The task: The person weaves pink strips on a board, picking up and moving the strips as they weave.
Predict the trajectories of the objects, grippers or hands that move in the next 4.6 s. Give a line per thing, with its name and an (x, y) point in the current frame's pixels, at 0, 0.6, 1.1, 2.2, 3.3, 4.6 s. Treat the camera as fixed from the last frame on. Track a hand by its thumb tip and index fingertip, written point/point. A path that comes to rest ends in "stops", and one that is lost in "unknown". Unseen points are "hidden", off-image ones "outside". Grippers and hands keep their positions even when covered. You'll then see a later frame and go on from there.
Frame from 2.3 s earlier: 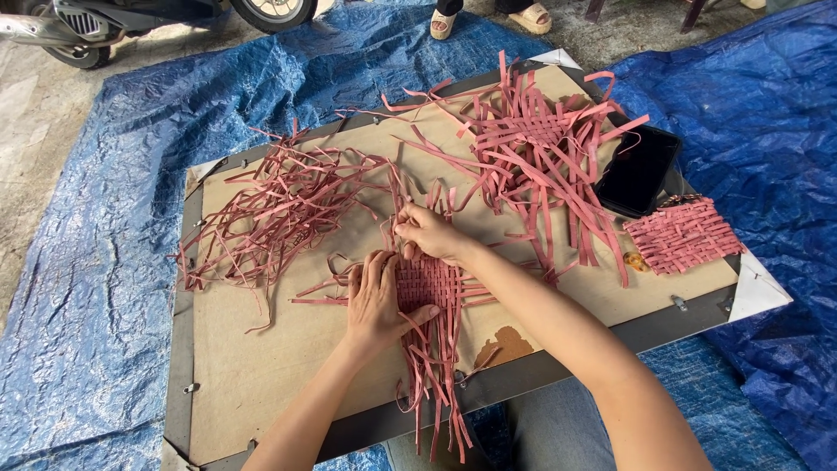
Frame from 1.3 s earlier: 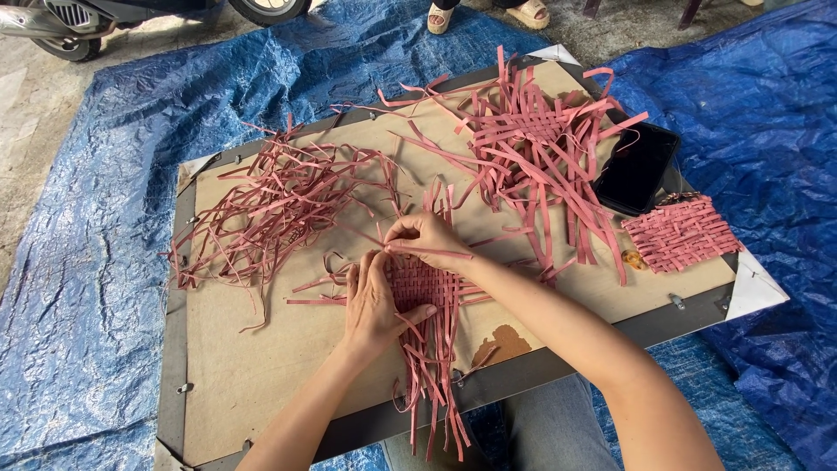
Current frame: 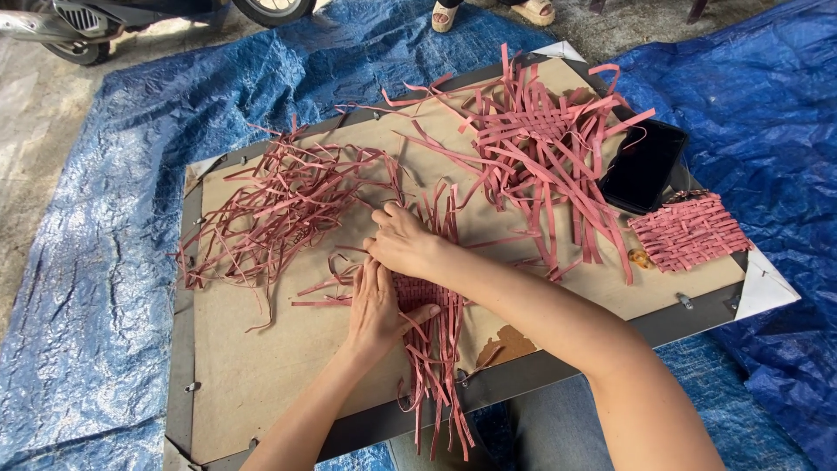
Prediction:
thin pink strip: (386, 253) (386, 254) (391, 251) (389, 259) (395, 246) (403, 252)
left hand: (438, 313)/(392, 256) (440, 312)/(391, 254) (438, 312)/(395, 267) (437, 310)/(398, 268) (436, 305)/(371, 246) (437, 307)/(408, 257)
right hand: (382, 247)/(383, 247) (394, 259)/(381, 252) (391, 255)/(396, 255) (397, 254)/(388, 261) (397, 253)/(382, 243) (390, 246)/(388, 247)

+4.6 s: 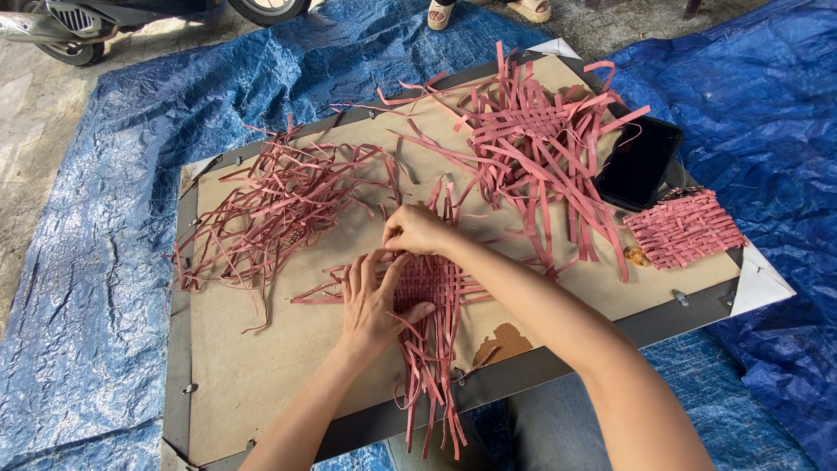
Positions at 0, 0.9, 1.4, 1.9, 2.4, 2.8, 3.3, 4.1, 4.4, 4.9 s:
thin pink strip: (399, 251) (443, 260) (441, 257) (441, 253) hidden hidden hidden hidden hidden hidden
right hand: (386, 245)/(384, 246) (456, 257)/(454, 262) (461, 257)/(451, 258) (454, 249)/(444, 254) (463, 258)/(450, 254) (449, 293)/(443, 254) (453, 256)/(450, 262) (462, 317)/(449, 256) (462, 314)/(456, 268) (460, 308)/(460, 269)

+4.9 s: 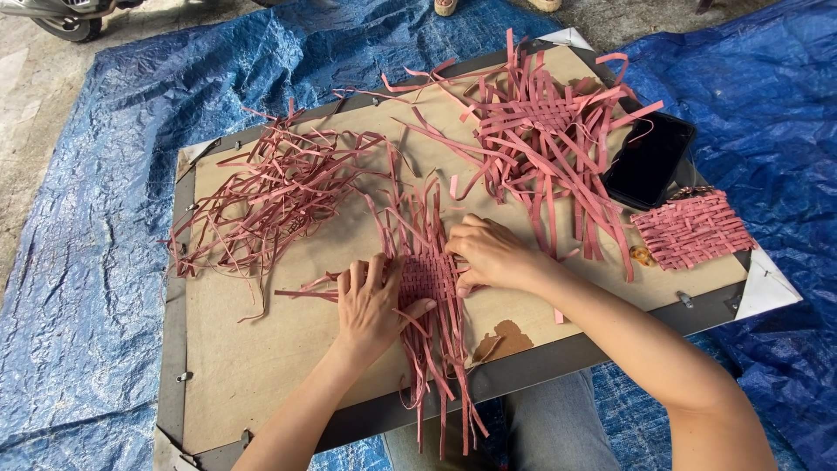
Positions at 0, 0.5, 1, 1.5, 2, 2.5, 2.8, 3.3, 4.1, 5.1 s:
left hand: (435, 303)/(402, 262) (391, 302)/(386, 267) (390, 310)/(379, 279) (392, 312)/(382, 280) (391, 306)/(387, 290) (389, 304)/(385, 283) (393, 312)/(379, 287) (394, 324)/(389, 295) (389, 307)/(391, 295) (411, 330)/(385, 261)
right hand: (462, 300)/(463, 261) (463, 287)/(456, 263) (459, 286)/(455, 270) (458, 287)/(451, 266) (458, 287)/(451, 270) (461, 285)/(453, 261) (455, 286)/(451, 265) (456, 288)/(451, 264) (454, 287)/(447, 266) (419, 308)/(411, 256)

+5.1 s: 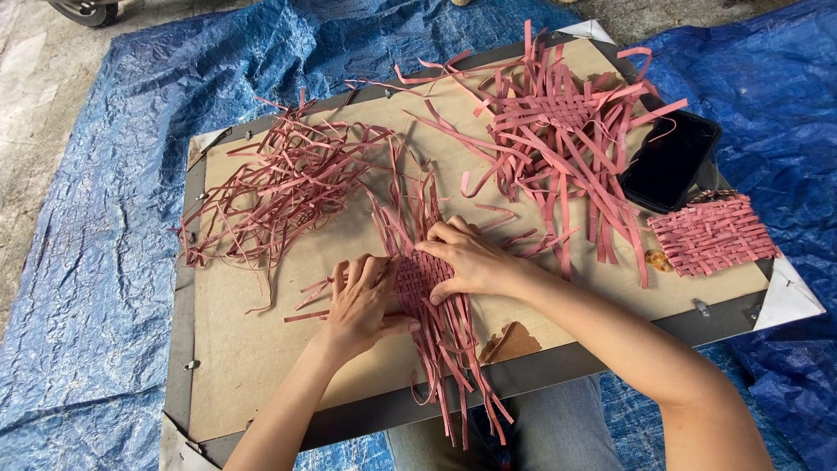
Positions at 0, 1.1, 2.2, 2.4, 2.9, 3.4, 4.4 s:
partly woven pink mat: (421, 279) (421, 281) (426, 278) (426, 279) (429, 278) (429, 279) (433, 267)
left hand: (421, 329)/(396, 257) (419, 335)/(410, 254) (417, 315)/(410, 252) (415, 309)/(414, 249) (413, 309)/(414, 252) (413, 308)/(415, 251) (413, 290)/(418, 250)
right hand: (430, 306)/(422, 252) (425, 307)/(429, 253) (451, 300)/(437, 257) (452, 297)/(439, 256) (453, 299)/(439, 253) (450, 300)/(438, 260) (447, 276)/(449, 244)

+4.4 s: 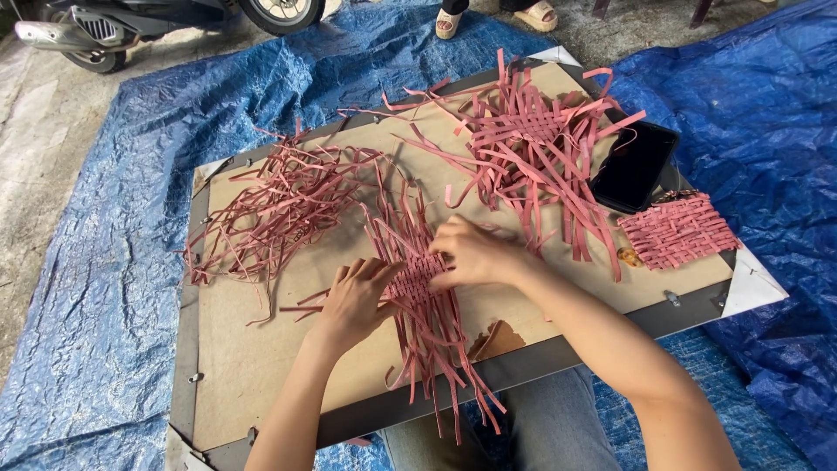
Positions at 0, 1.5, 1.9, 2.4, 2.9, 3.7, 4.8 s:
partly woven pink mat: (417, 279) (389, 287) (392, 284) (394, 286) (377, 275) stops
long pink strip: hidden (400, 109) (376, 124) (262, 84) (251, 80) (212, 61) (345, 63)
left hand: (401, 303)/(404, 265) (396, 304)/(413, 291) (393, 306)/(413, 292) (393, 308)/(414, 292) (336, 256)/(349, 253) (242, 168)/(253, 167) (321, 132)/(347, 134)
right hand: (431, 287)/(434, 257) (417, 117)/(433, 127) (394, 151)/(401, 148) (289, 94)/(284, 85) (289, 81)/(284, 68) (267, 52)/(245, 33) (383, 19)/outside

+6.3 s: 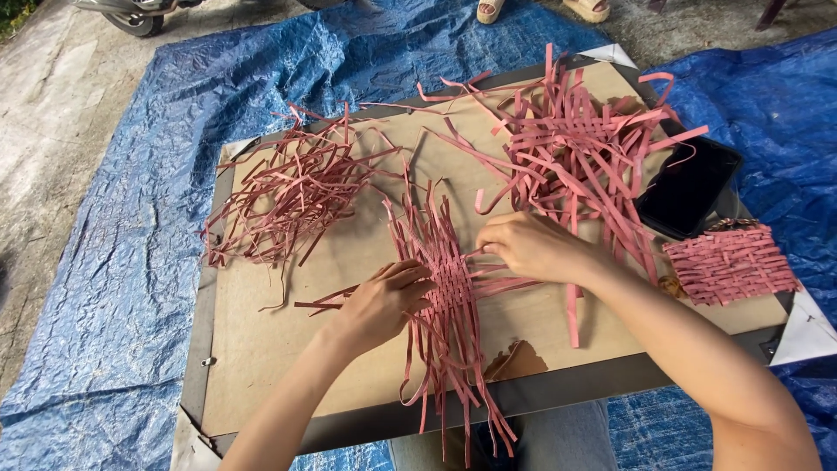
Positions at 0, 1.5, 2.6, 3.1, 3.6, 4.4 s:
long pink strip: (481, 249) (456, 233) (457, 241) (459, 231) (454, 246) (455, 241)
left hand: (429, 307)/(428, 293) (455, 310)/(447, 272) (454, 309)/(447, 271) (453, 310)/(454, 264) stops
right hand: (488, 250)/(489, 258) (459, 241)/(457, 244) (466, 242)/(450, 248) (465, 228)/(459, 229) (452, 259)/(449, 252) (458, 245)/(455, 245)

